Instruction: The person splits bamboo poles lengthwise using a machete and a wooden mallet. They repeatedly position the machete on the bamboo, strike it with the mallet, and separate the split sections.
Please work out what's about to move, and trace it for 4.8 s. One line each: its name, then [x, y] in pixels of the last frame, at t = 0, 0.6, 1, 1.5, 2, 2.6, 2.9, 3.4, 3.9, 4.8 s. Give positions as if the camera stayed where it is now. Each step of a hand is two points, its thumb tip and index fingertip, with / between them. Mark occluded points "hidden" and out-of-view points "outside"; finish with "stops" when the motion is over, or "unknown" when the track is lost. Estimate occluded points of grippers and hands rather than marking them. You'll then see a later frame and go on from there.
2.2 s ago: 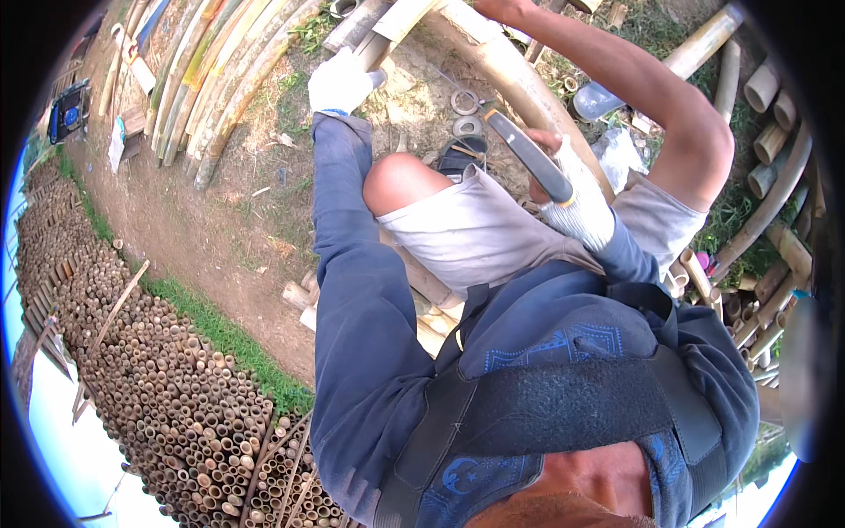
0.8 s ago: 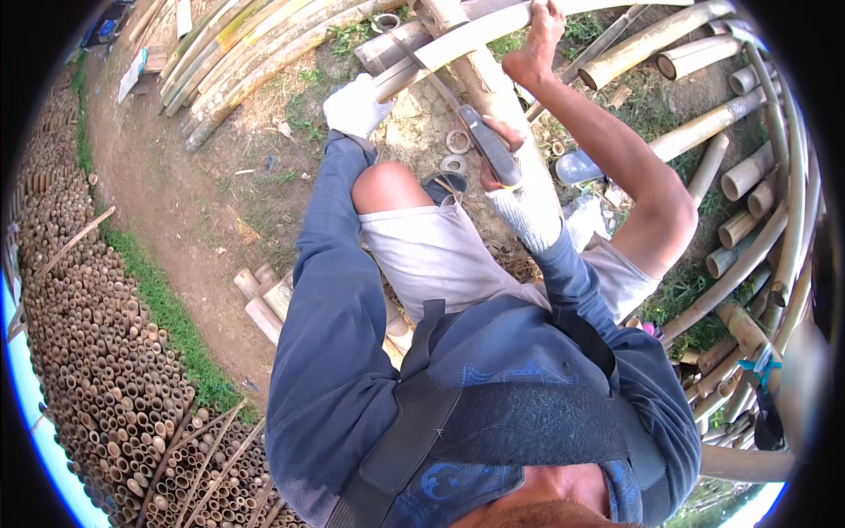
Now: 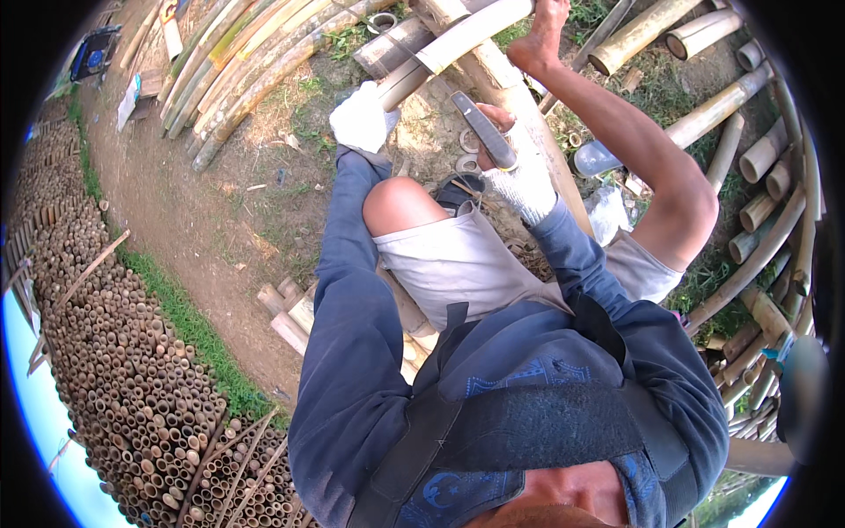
hand saw with black and yellow handle: [452, 92] [487, 133] [453, 91] [446, 83] [446, 88] [420, 65] [420, 64] [403, 50] [436, 79] [450, 92]
long pale bamboo pole: [502, 16] [495, 18] [482, 22] [474, 25] [509, 4] outside outside outside [513, 5] [514, 4]
left hand: [397, 110]/[375, 95] [397, 109]/[381, 94] [397, 103]/[374, 81] [404, 89]/[380, 68] [393, 101]/[370, 77] [392, 92]/[376, 70] [391, 91]/[373, 70] [393, 95]/[375, 73] [394, 98]/[377, 82] [395, 99]/[380, 81]
right hand: [482, 159]/[481, 116] [529, 207]/[532, 159] [487, 157]/[487, 106] [475, 148]/[475, 97] [472, 154]/[469, 103] [476, 133]/[474, 94] [465, 134]/[467, 92] [445, 87]/[428, 36] [477, 137]/[468, 89] [480, 149]/[470, 102]

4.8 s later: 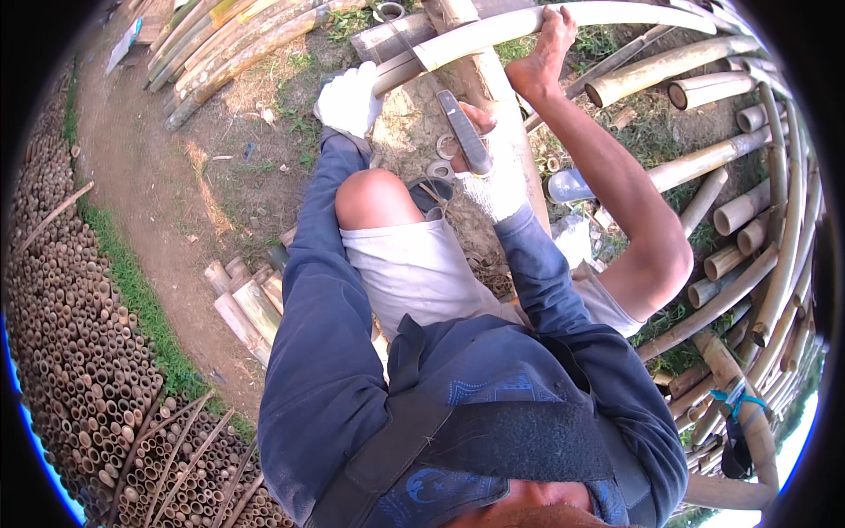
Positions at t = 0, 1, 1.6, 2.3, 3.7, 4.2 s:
hand saw with black and yellow handle: [441, 92] [444, 88] [489, 172] [458, 116] [492, 186] [495, 198]
long pale bamboo pole: [528, 21] [460, 43] [478, 36] [465, 41] [481, 32] [509, 24]
right hand: [459, 156]/[460, 107] [472, 172]/[478, 119] [512, 250]/[529, 203] [481, 187]/[488, 136] [518, 259]/[525, 222] [519, 278]/[527, 239]

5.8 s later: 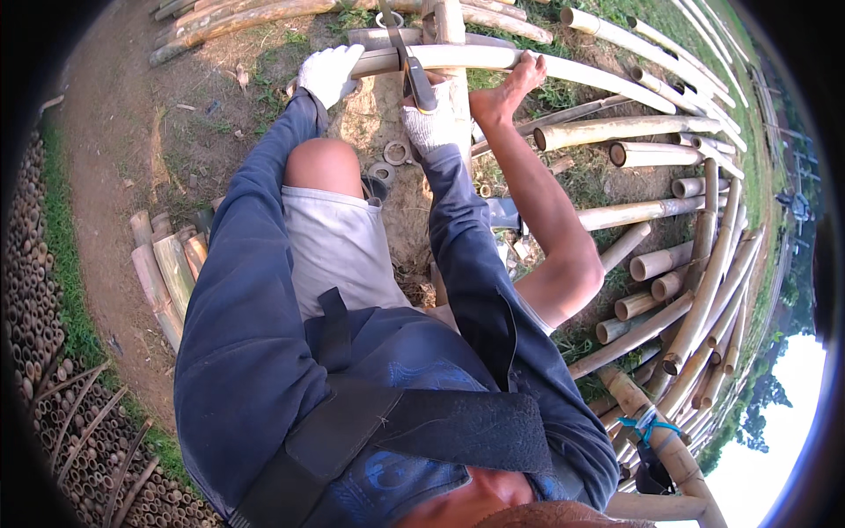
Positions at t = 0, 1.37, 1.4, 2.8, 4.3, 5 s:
hand saw with black and yellow handle: [403, 53] [387, 141] [388, 140] [387, 163] stops
long pale bamboo pole: [508, 59] [556, 72] [556, 72] [582, 111] [455, 46] [465, 72]
short bamboo offcut: [370, 62] [344, 78] [348, 73] [317, 109] stops
left hand: [354, 74]/[360, 47] [349, 85]/[348, 76] [356, 78]/[357, 69] [561, 191]/[585, 133] [315, 55]/[319, 23] [465, 96]/[460, 62]
right hand: [410, 106]/[420, 77] [396, 258]/[402, 234] [397, 260]/[404, 238] [605, 141]/[577, 120] [568, 110]/[600, 91] [433, 232]/[451, 207]

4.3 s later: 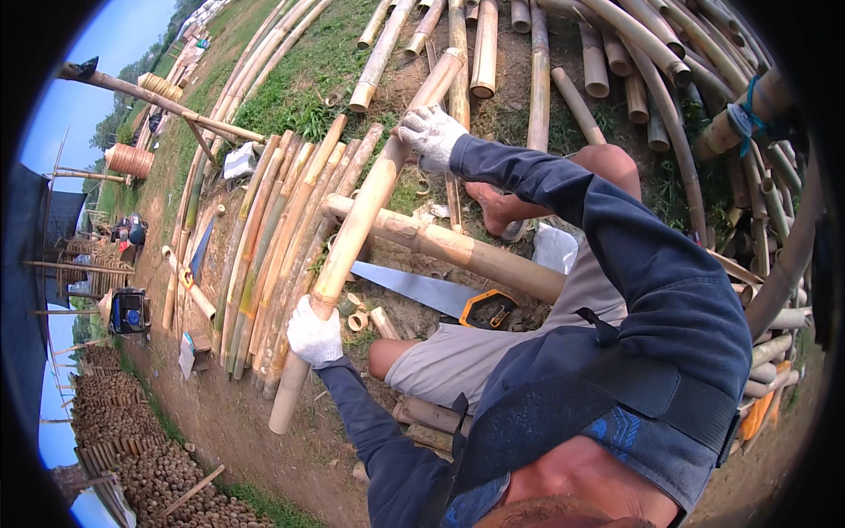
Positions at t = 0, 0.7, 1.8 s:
long pale bamboo pole: [363, 214] [395, 202] [407, 189]
left hand: [328, 308]/[308, 299] [405, 218]/[378, 212] [408, 253]/[387, 242]
right hand: [413, 158]/[396, 131] [503, 282]/[488, 260] [446, 207]/[470, 199]

